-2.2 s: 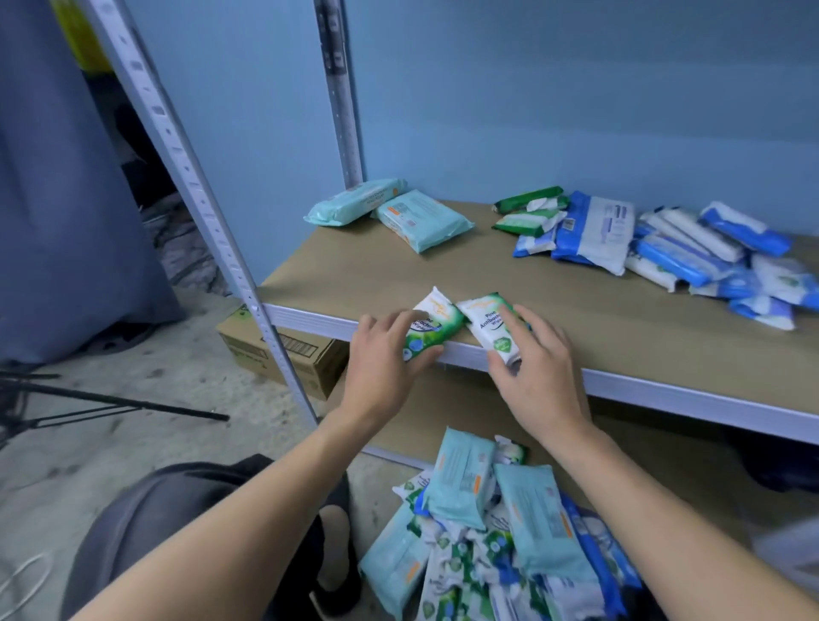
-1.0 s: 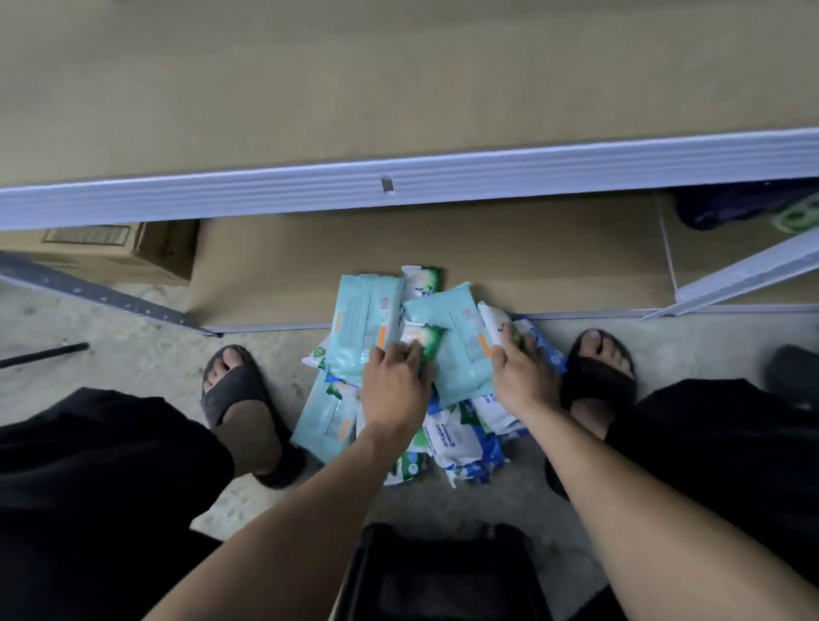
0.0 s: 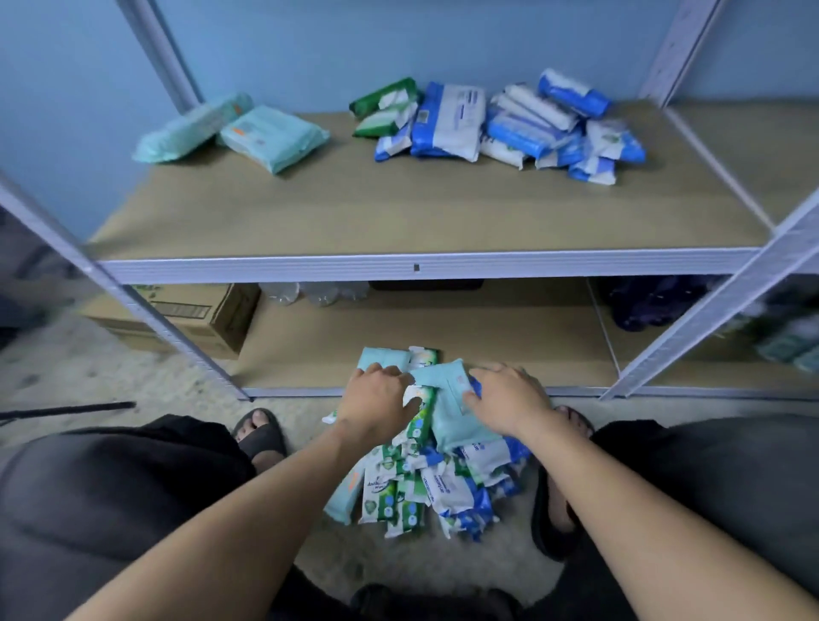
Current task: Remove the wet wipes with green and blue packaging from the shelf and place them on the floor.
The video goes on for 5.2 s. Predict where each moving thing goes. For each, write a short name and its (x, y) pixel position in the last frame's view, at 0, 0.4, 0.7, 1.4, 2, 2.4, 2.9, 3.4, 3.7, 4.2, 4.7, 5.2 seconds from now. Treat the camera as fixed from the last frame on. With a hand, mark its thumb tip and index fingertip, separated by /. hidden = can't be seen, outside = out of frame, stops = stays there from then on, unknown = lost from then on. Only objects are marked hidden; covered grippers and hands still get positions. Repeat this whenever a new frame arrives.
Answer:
small green and white wipes pack: (384, 122) (384, 122) (384, 122) (384, 122) (388, 118) (383, 133) (390, 180) (397, 189) (401, 224) (384, 354) (412, 383) (416, 386)
small blue and white wipes pack: (614, 141) (614, 141) (614, 141) (614, 141) (606, 139) (602, 154) (570, 185) (548, 193) (511, 228) (456, 347) (482, 391) (484, 391)
left hand: (419, 394)/(412, 376) (432, 308)/(427, 294) (452, 222)/(447, 201) (411, 123)/(402, 103) (390, 113)/(394, 124) (385, 142)/(390, 144) (398, 182)/(387, 177) (407, 195)/(395, 163) (404, 241)/(408, 200) (390, 375)/(391, 345) (415, 393)/(416, 371) (439, 410)/(418, 375)
right hand: (465, 391)/(471, 378) (491, 283)/(499, 264) (549, 203)/(559, 184) (598, 143)/(610, 123) (589, 143)/(606, 128) (591, 168)/(611, 142) (574, 201)/(583, 171) (552, 200)/(556, 172) (515, 249)/(518, 217) (458, 371)/(457, 335) (483, 395)/(486, 379) (460, 401)/(481, 386)

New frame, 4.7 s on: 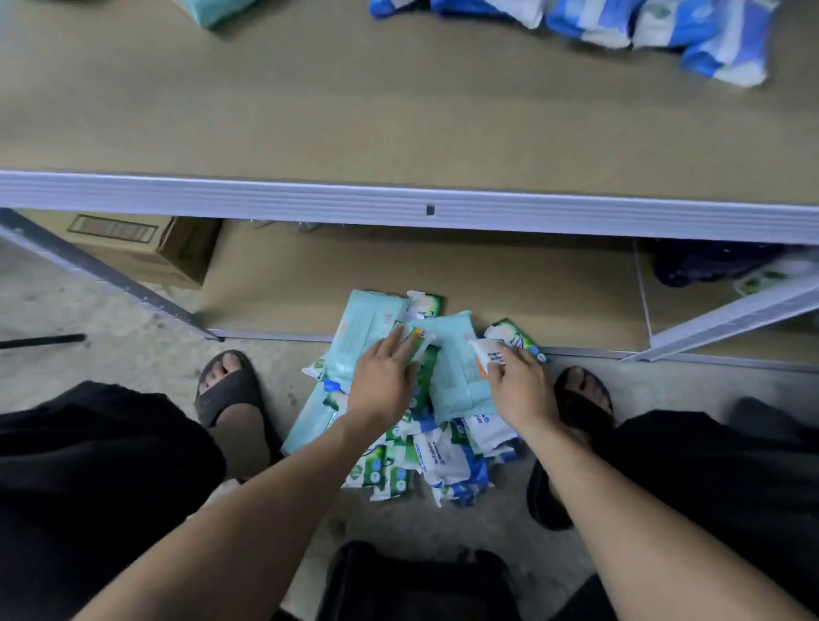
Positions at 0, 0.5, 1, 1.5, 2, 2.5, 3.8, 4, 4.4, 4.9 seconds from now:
small blue and white wipes pack: (390, 5) (390, 5) (390, 5) (390, 5) (390, 5) (390, 5) (375, 8) (368, 32) (379, 116) (405, 281)
small blue and white wipes pack: (733, 41) (733, 41) (733, 41) (733, 41) (733, 41) (733, 41) (751, 71) (752, 81) (654, 165) (501, 335)
left hand: (412, 361)/(415, 332) (440, 380)/(417, 335) (428, 385)/(418, 360) (417, 329)/(405, 312) (423, 117)/(419, 72) (425, 32)/outside (406, 20)/outside (390, 41)/outside (379, 151)/(377, 96) (407, 339)/(400, 290)
right hand: (494, 365)/(498, 345) (465, 369)/(490, 349) (469, 382)/(483, 372) (475, 326)/(491, 264) (641, 105)/(663, 61) (689, 73)/(739, 11) (733, 99)/(760, 62) (747, 109)/(754, 73) (642, 207)/(655, 159) (505, 361)/(508, 312)

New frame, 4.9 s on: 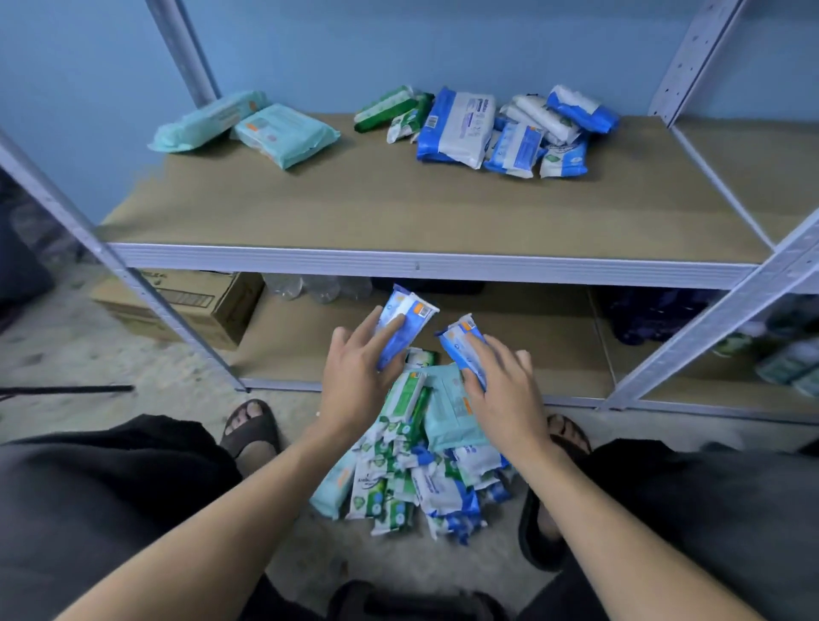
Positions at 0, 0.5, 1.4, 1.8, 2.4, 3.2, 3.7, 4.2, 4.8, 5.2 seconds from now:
small blue and white wipes pack: (403, 323) (411, 384) (386, 385) (378, 380) stops
small blue and white wipes pack: (466, 346) (456, 393) (447, 398) (448, 404) (451, 413) stops
large teal wipes pack: (207, 122) (207, 122) (207, 122) (207, 122) (207, 122) (207, 122) (207, 122) (200, 118) (224, 133) (225, 156)
large teal wipes pack: (285, 134) (285, 134) (285, 134) (285, 134) (285, 134) (285, 134) (275, 132) (287, 141) (287, 141) (299, 148)
left hand: (402, 350)/(398, 318) (410, 393)/(404, 368) (406, 416)/(391, 392) (389, 398)/(377, 386) (329, 247)/(322, 229) (252, 196)/(237, 186) (255, 197)/(235, 182) (229, 162)/(203, 142) (238, 147)/(201, 113) (237, 171)/(198, 136)
right hand: (473, 370)/(473, 335) (463, 403)/(467, 378) (441, 420)/(451, 394) (434, 391)/(441, 371) (394, 231)/(404, 213) (282, 145)/(295, 111) (268, 156)/(286, 119) (284, 163)/(300, 126) (284, 164)/(300, 122) (300, 171)/(315, 138)

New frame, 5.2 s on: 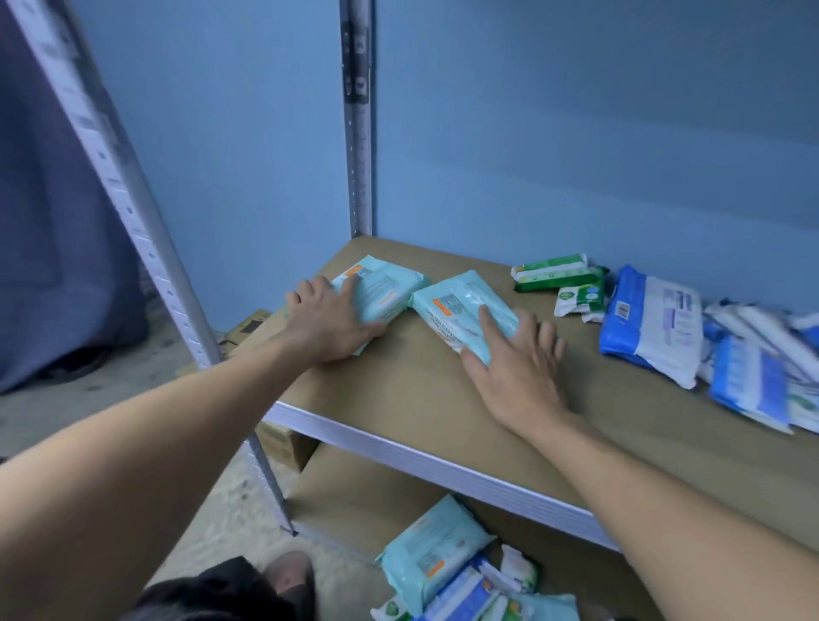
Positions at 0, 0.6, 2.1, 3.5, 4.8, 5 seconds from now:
large teal wipes pack: (374, 293) (439, 417) (505, 602) (485, 599) stops
large teal wipes pack: (467, 314) (583, 461) outside outside stops
left hand: (386, 319)/(354, 271) (455, 510)/(401, 398) outside/(498, 583) outside (787, 429)/(779, 382) (771, 425)/(768, 380)
right hand: (466, 345)/(487, 305) (642, 604)/(643, 490) outside outside outside outside

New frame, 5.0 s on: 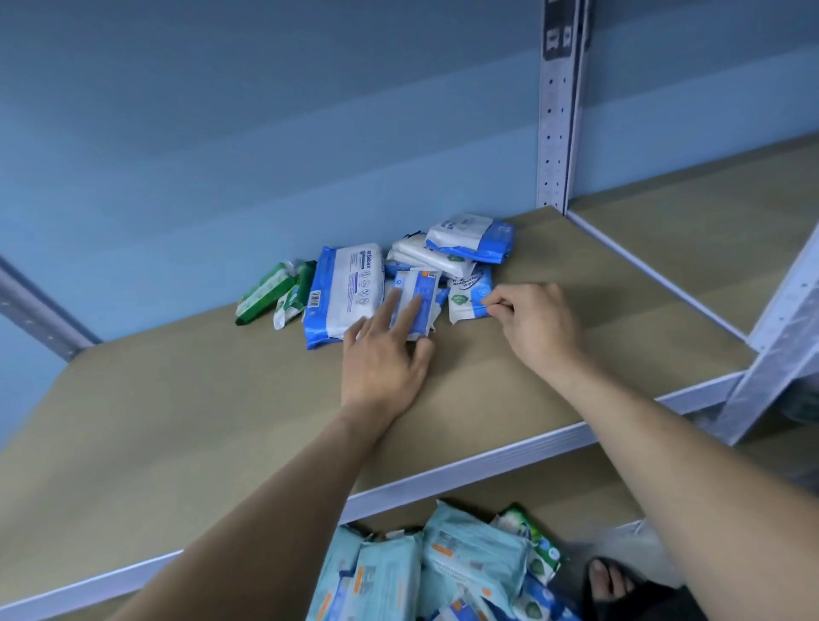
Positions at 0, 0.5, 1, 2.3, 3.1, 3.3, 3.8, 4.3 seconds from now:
small blue and white wipes pack: (415, 301) (415, 304) (416, 312) outside outside outside outside outside
small blue and white wipes pack: (470, 294) (506, 313) (493, 314) (402, 616) (449, 616) (451, 614) (438, 620) outside
left hand: (421, 338)/(416, 300) (418, 335)/(407, 301) (419, 341)/(403, 315) outside outside outside outside outside
right hand: (495, 305)/(488, 305) (549, 318)/(545, 322) (503, 332)/(504, 309) outside/(381, 604) outside/(432, 600) outside/(429, 598) outside outside/(371, 587)

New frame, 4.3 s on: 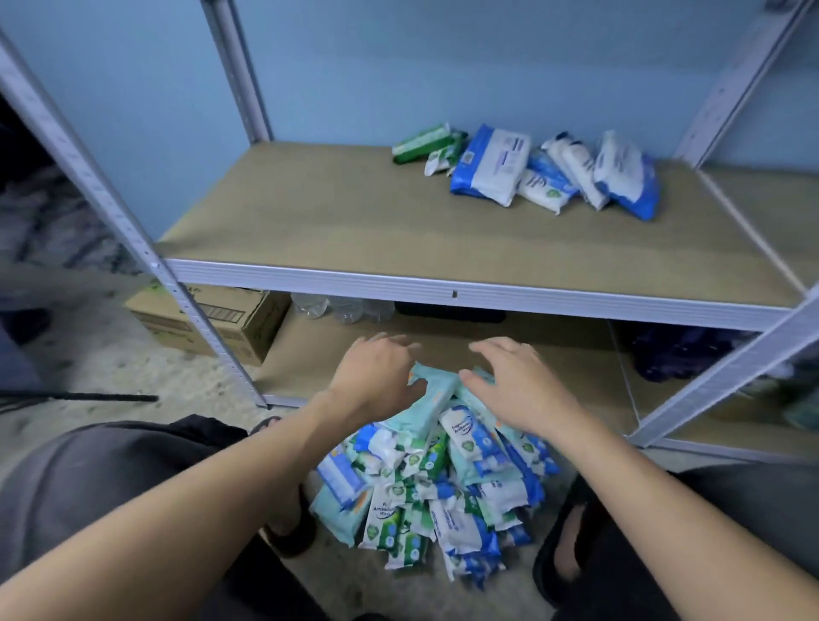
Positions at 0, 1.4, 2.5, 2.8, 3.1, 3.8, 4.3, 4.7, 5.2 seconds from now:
large blue and white wipes pack: (490, 164) (504, 155) (446, 147) (405, 240) (395, 337) (396, 405) (395, 419) (370, 444) (367, 482)
large blue and white wipes pack: (626, 175) (624, 165) (555, 194) (503, 276) (489, 357) (480, 425) (474, 425) (477, 422) (491, 441)
left hand: (426, 379)/(422, 357) (526, 173)/(506, 142) (459, 182)/(462, 143) (419, 275)/(417, 234) (405, 378)/(405, 338) (404, 438)/(397, 411) (412, 464)/(390, 427) (412, 469)/(400, 437) (437, 408)/(434, 382)
right hand: (463, 369)/(471, 342) (603, 164)/(612, 166) (545, 205)/(552, 179) (499, 303)/(497, 262) (478, 410)/(479, 366) (472, 453)/(486, 421) (452, 455)/(472, 418) (459, 446)/(476, 427) (485, 395)/(496, 376)

